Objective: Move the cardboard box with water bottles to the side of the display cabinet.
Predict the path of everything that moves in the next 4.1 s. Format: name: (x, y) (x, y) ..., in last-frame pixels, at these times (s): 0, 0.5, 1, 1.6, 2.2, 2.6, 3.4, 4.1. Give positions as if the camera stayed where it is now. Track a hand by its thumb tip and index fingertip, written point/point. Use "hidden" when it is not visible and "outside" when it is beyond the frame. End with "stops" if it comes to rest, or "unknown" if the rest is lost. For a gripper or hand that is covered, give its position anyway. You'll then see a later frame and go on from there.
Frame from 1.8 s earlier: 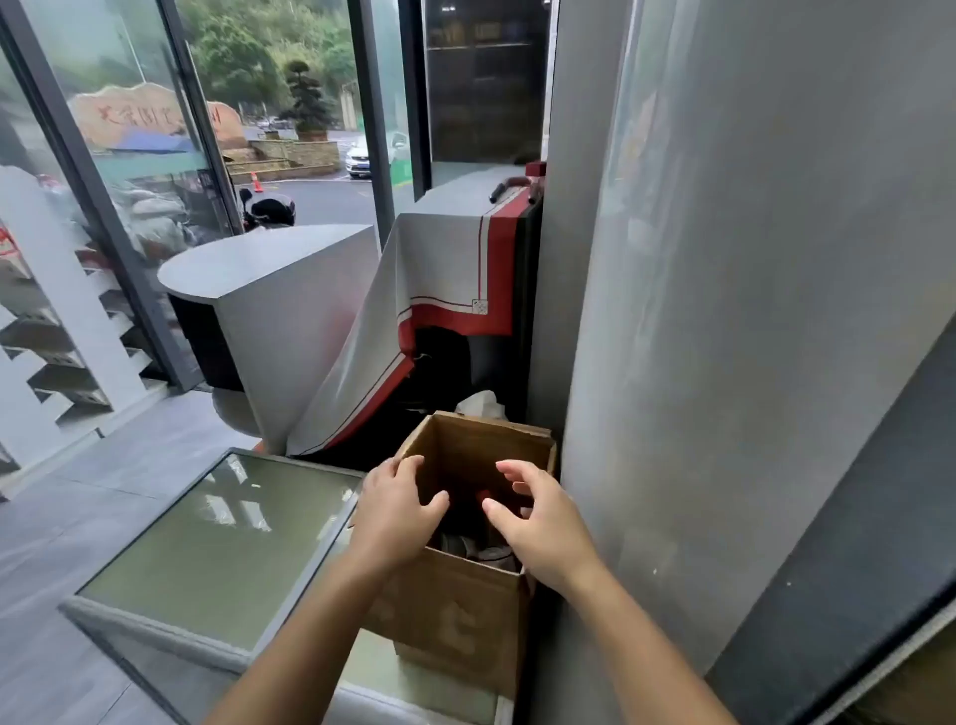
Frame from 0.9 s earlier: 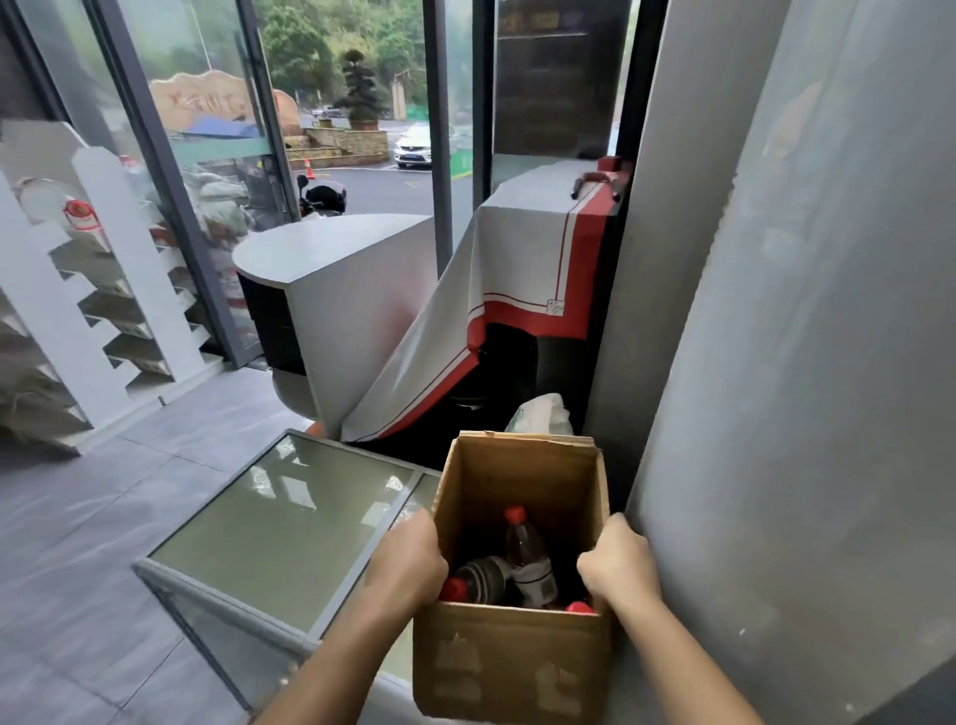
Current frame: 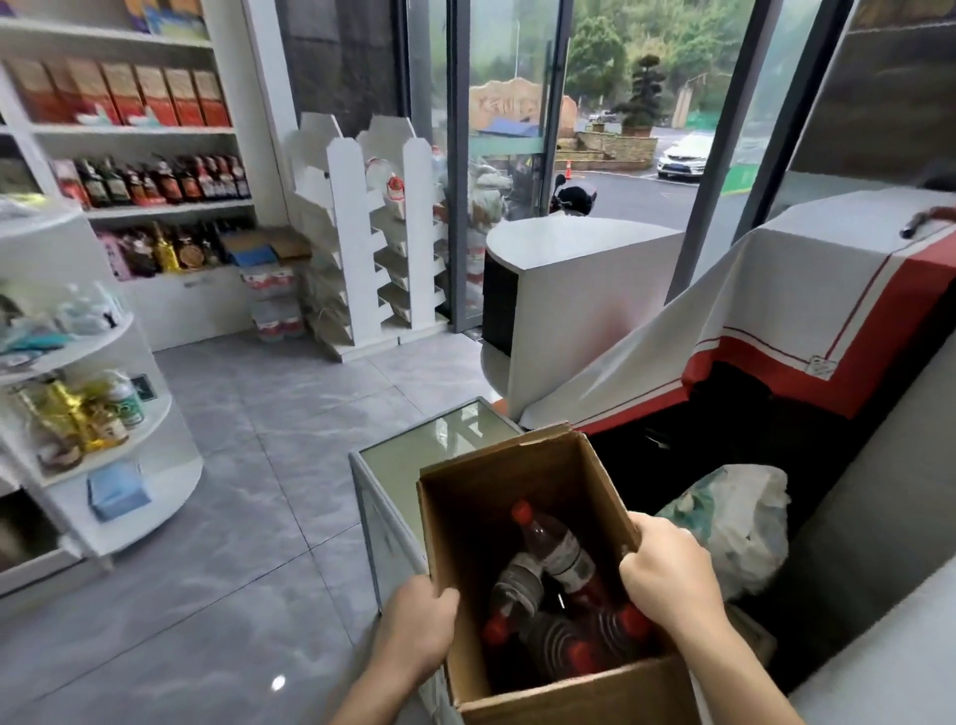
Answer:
open cardboard box: (545, 590) (334, 499) (186, 403) (186, 303) (234, 241) (300, 225) (408, 210) (493, 214)
left hand: (455, 591)/(437, 622) (239, 502)/(231, 526) (88, 415)/(61, 412) (119, 304)/(103, 299) (200, 237)/(193, 233) (282, 221)/(277, 220) (408, 208)/(402, 208) (502, 212)/(497, 213)
right hand: (639, 562)/(611, 546) (409, 455)/(395, 455) (254, 367)/(244, 369) (236, 280)/(229, 283) (275, 239)/(273, 242) (333, 228)/(333, 230) (425, 218)/(423, 215) (499, 220)/(496, 211)

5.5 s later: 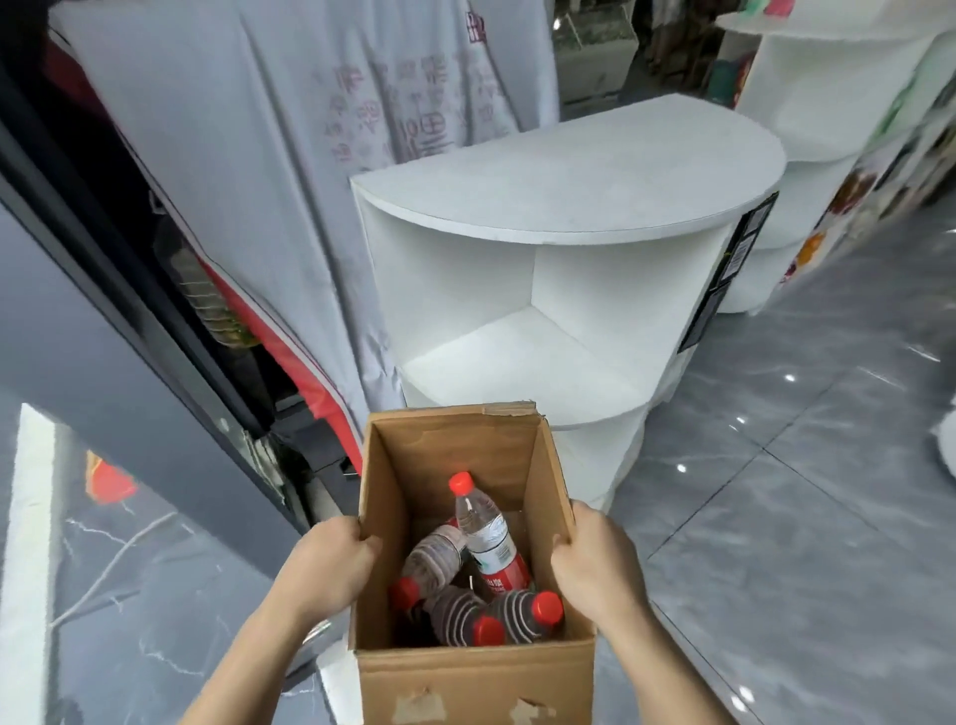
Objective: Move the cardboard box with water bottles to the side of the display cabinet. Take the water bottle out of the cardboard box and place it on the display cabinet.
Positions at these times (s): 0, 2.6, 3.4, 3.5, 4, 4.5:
open cardboard box: (466, 565) (432, 569) stops
red-capped water bottle: (523, 614) (451, 586) (441, 533) (444, 518) (488, 456) (505, 405)
left hand: (369, 538)/(353, 562) (449, 581)/(455, 547) (460, 536)/(451, 509) (462, 520)/(452, 493) (475, 508)/(471, 495) (487, 491)/(474, 482)
right hand: (568, 536)/(562, 534) (461, 587)/(461, 568) (434, 567)/(451, 511) (441, 541)/(449, 504) (479, 470)/(495, 447) (498, 421)/(512, 404)

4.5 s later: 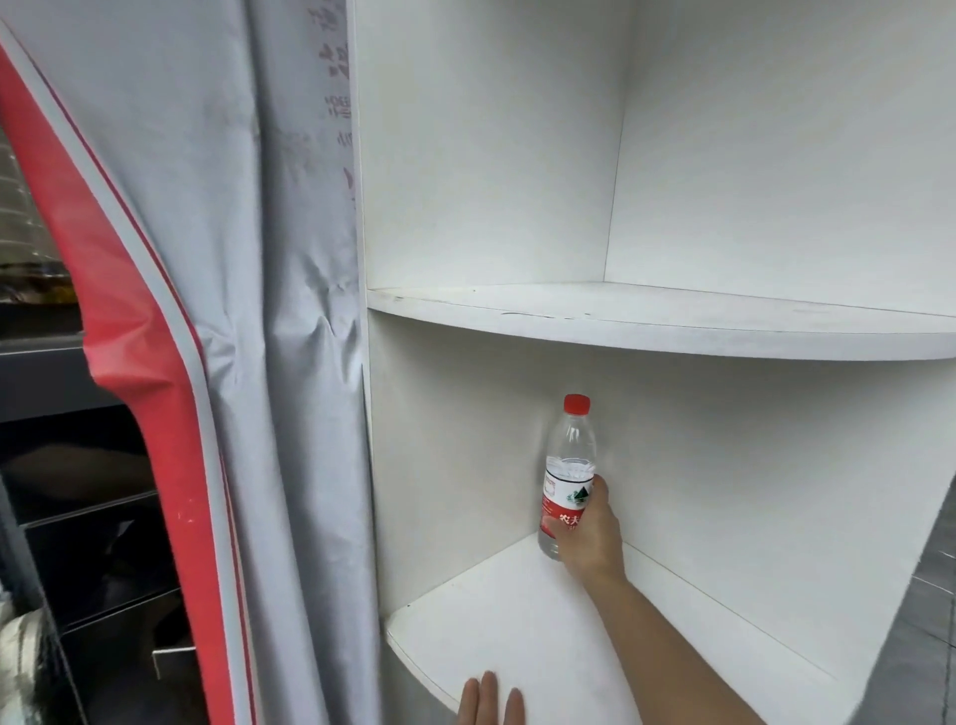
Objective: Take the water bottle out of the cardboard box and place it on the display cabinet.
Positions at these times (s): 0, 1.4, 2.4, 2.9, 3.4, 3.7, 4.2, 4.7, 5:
red-capped water bottle: hidden outside outside outside (597, 563) (620, 517) (617, 483) stops
left hand: (554, 711)/(511, 686) outside unknown
right hand: (550, 527)/(575, 488) outside outside outside/(504, 670) (558, 633)/(596, 569) (595, 568)/(629, 529) (585, 539)/(628, 501) (564, 631)/(578, 582) outside

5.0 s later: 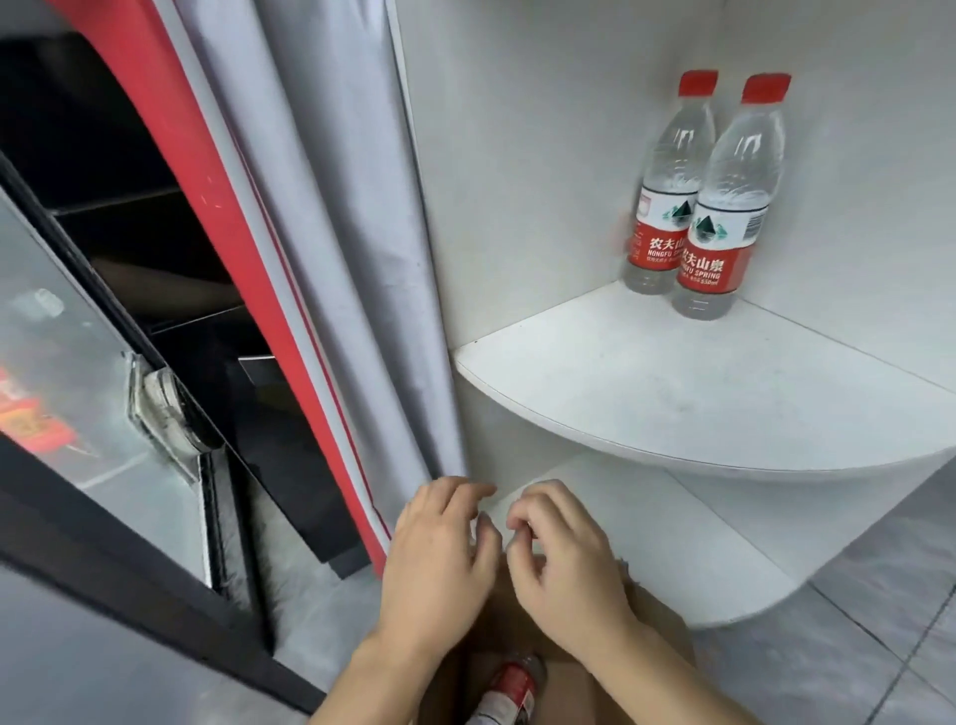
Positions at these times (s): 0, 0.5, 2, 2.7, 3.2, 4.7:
red-capped water bottle: (508, 694) (492, 714) (531, 405) (791, 260) (784, 233) (780, 246)
left hand: (487, 517)/(499, 486) (462, 606)/(483, 581) (589, 494)/(562, 398) (653, 455)/(627, 446) (671, 464)/(630, 384) (473, 636)/(483, 612)
right hand: (527, 525)/(518, 525) outside (538, 538)/(563, 342) (728, 333)/(775, 291) (719, 310)/(775, 260) outside

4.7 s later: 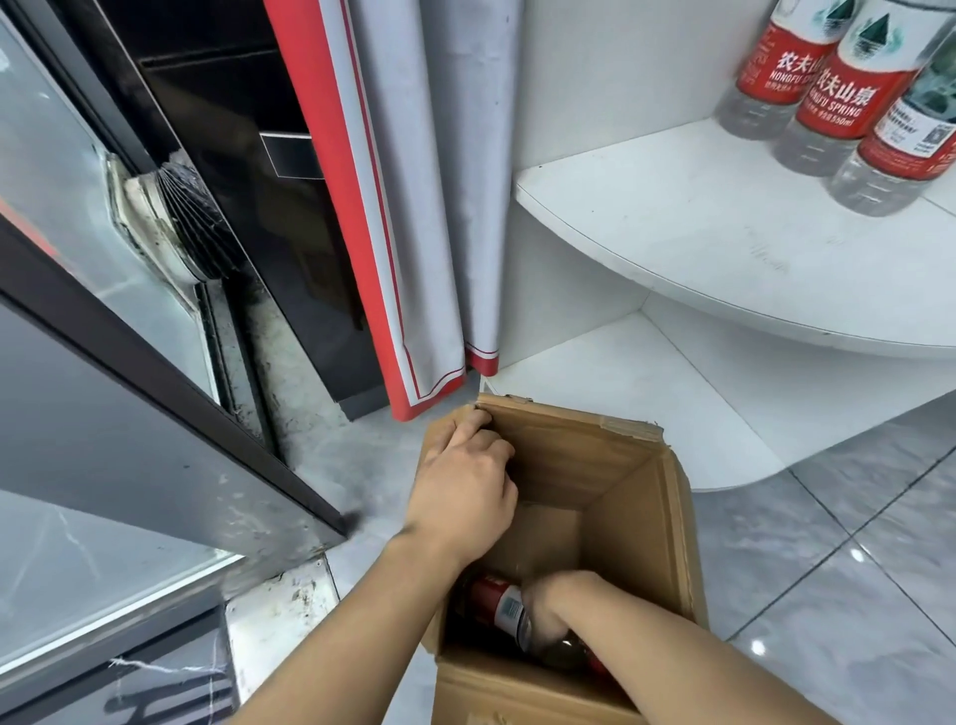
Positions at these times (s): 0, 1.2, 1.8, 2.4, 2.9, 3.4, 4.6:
open cardboard box: (565, 568) (565, 568) (565, 568) (565, 568) (565, 568) (565, 568) (479, 542)
red-capped water bottle: (526, 620) (622, 233) outside outside outside outside outside
left hand: (503, 469)/(511, 451) (665, 388)/(697, 261) (758, 312)/(737, 256) (752, 322)/(715, 270) (802, 315)/(772, 228) (618, 327)/(605, 270) (450, 426)/(453, 404)
right hand: (509, 606)/(500, 585) (611, 307)/(672, 137) (846, 204)/outside (927, 193)/outside (914, 220)/outside (697, 297)/(711, 253) (530, 513)/(519, 470)

